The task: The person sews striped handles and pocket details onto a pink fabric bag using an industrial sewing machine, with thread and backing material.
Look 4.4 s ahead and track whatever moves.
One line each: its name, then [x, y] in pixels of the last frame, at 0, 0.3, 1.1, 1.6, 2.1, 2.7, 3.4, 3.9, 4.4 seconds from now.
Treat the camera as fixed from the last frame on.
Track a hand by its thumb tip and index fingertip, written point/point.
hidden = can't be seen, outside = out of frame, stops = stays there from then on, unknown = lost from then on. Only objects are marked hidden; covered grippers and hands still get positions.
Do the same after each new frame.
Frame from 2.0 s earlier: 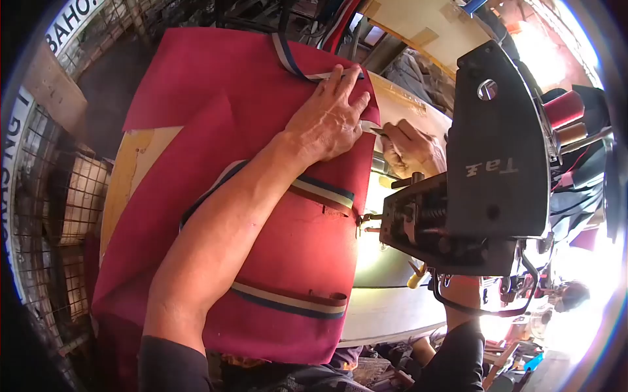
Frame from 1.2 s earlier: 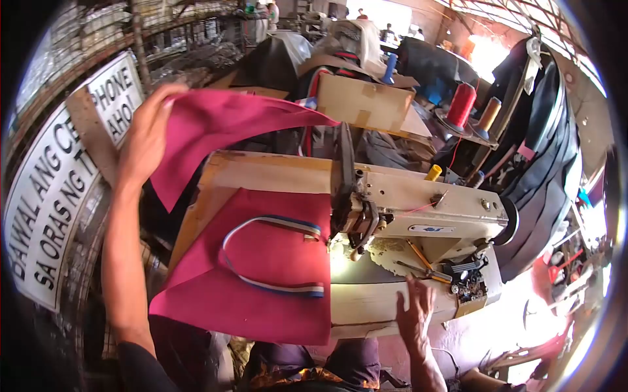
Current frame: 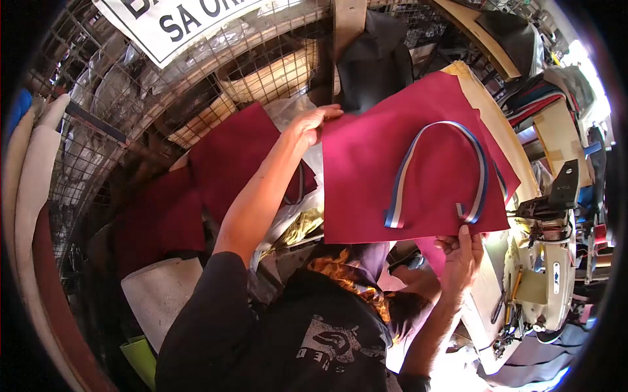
pink bag panel with striped handle: [410, 167] [362, 145] [253, 168] [265, 174] [265, 174] hidden hidden hidden hidden
pink bag panel with striped handle: [502, 171] [502, 171] [502, 171] [502, 171] [502, 171] [477, 197] [491, 189] [495, 186] [497, 178]
left hand: [338, 108]/[341, 106] [289, 57]/[295, 36] [247, 183]/[237, 168] [301, 190]/[305, 174] [435, 284]/[456, 284] [473, 249]/[487, 240] [478, 243]/[492, 230] [478, 245]/[491, 234] [485, 236]/[497, 221]
right hand: [467, 226]/[463, 216] [465, 190]/[465, 173] [314, 249]/[312, 223] outside [436, 338]/[454, 318] [449, 293]/[461, 276] [460, 285]/[471, 265] [465, 281]/[476, 261] [475, 270]/[486, 248]

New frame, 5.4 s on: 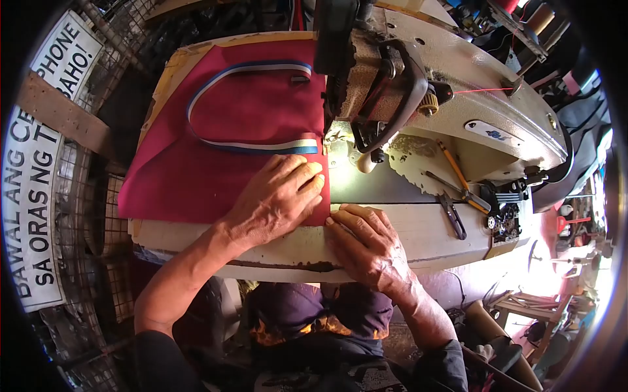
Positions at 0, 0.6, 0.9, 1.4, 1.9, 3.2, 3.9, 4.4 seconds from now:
pink bag panel with striped handle: [234, 139] [232, 136] [233, 128] [239, 103] [238, 88] [230, 92] [221, 92] [220, 92]
left hand: [312, 201]/[319, 181] [314, 217]/[319, 190] [316, 208]/[320, 179] [315, 169]/[318, 143] [315, 143]/[323, 115] [311, 128]/[313, 105] [310, 140]/[310, 111] [308, 137]/[318, 111]
right hand: [337, 243]/[333, 221] [339, 249]/[333, 224] [335, 243]/[334, 213] [334, 216]/[332, 180] [487, 216]/[506, 200] [492, 217]/[510, 203] stops

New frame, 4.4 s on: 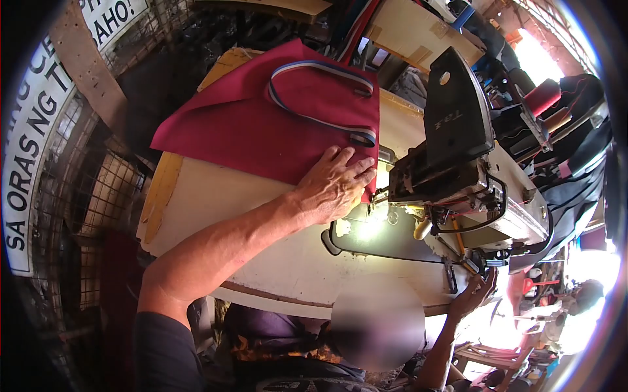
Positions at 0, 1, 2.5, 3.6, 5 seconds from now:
pink bag panel with striped handle: [283, 118] [165, 133] stops
pink bag panel with striped handle: hidden [130, 391] [125, 380] [102, 299] [241, 208]
left hand: [358, 190]/[372, 168] [106, 334]/[100, 325] [145, 376]/[139, 370] unknown
right hand: [480, 277]/[494, 267] [366, 276]/[367, 253] [371, 277]/[372, 256] outside [257, 300]/[242, 277]

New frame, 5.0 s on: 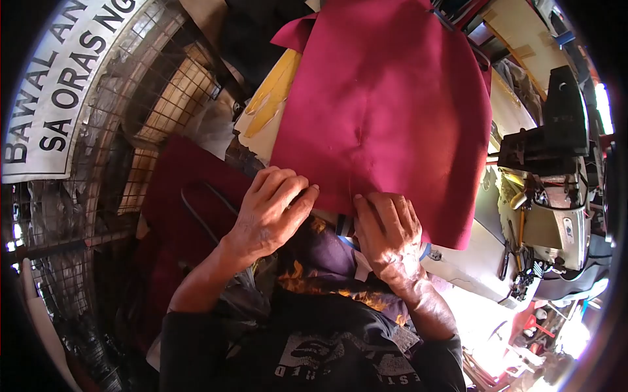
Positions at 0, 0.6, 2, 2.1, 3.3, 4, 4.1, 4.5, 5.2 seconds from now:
pink bag panel with striped handle: [388, 122] [379, 113] [372, 104] [373, 101] [377, 103] [382, 99] [386, 98] [416, 112] [504, 382]
left hand: [302, 205]/[317, 187] [315, 191]/[312, 176] [272, 187]/[269, 172] [271, 181]/[267, 171] [314, 231]/[322, 203] [302, 211]/[312, 190] [300, 204]/[307, 181] [294, 186]/[300, 174] [592, 204]/[593, 202]
right hand: [365, 223]/[362, 195] [357, 198]/[369, 183] [327, 220]/[328, 196] [325, 219]/[328, 194] [338, 218]/[333, 200] [340, 216]/[336, 186] [341, 214]/[336, 189] [345, 215]/[341, 187] [534, 290]/[565, 261]

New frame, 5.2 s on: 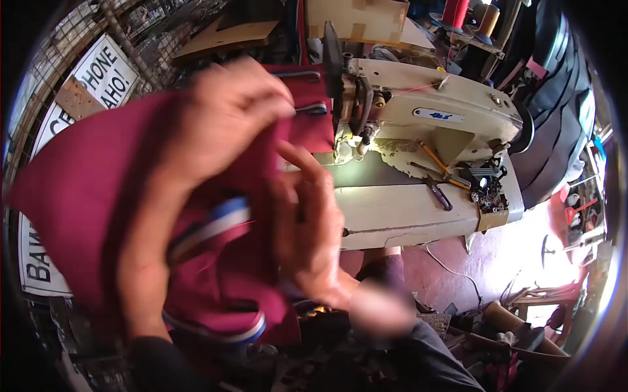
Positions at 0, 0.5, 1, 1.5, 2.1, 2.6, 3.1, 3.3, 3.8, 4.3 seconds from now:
pink bag panel with striped handle: [182, 216] [265, 220] [272, 229] [275, 229] [276, 226] [275, 228] [274, 221] [276, 221] [277, 217] [280, 208]
dark thread snips: [439, 194] [439, 194] [439, 194] [439, 194] [439, 194] [439, 194] [439, 194] [438, 196] [376, 191] [348, 185]
left hand: [276, 105]/[280, 102] [337, 172]/[338, 163] [333, 175]/[335, 158] [333, 170]/[335, 155] [328, 170]/[333, 152] [329, 174]/[333, 157] [328, 164]/[332, 147] [327, 162]/[331, 146] [342, 202]/[335, 193] [327, 187]/[325, 183]
right hand: [275, 184]/[277, 151] [336, 202]/[336, 185] [341, 198]/[339, 179] [343, 194]/[340, 174] [368, 193]/[369, 168] [458, 186]/[468, 173] [452, 192]/[466, 178] [436, 201]/[439, 189] [385, 204]/[386, 188] [354, 191]/[361, 184]

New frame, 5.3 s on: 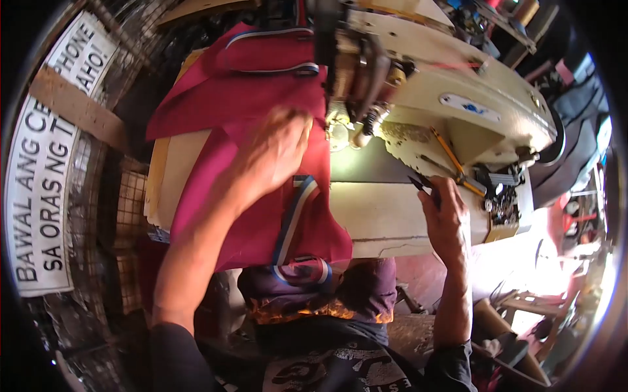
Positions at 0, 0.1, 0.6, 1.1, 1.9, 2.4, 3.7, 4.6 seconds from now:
pink bag panel with striped handle: [245, 83] [245, 83] [245, 83] [245, 83] [178, 73] hidden [91, 303] [146, 300]
dark thread snips: [424, 187] [396, 163] [378, 144] [366, 131] [436, 187] stops
left hand: [308, 130]/[305, 124] [307, 111]/[311, 97] [312, 111]/[318, 90] [310, 109]/[315, 88] [220, 41]/[218, 37] unknown
right hand: [422, 196]/[432, 184] [396, 172]/[403, 160] [374, 142]/[372, 128] [375, 135]/[371, 120] [433, 189]/[440, 170] [122, 154]/[75, 84] [124, 287]/[113, 281] [359, 282]/[361, 270]

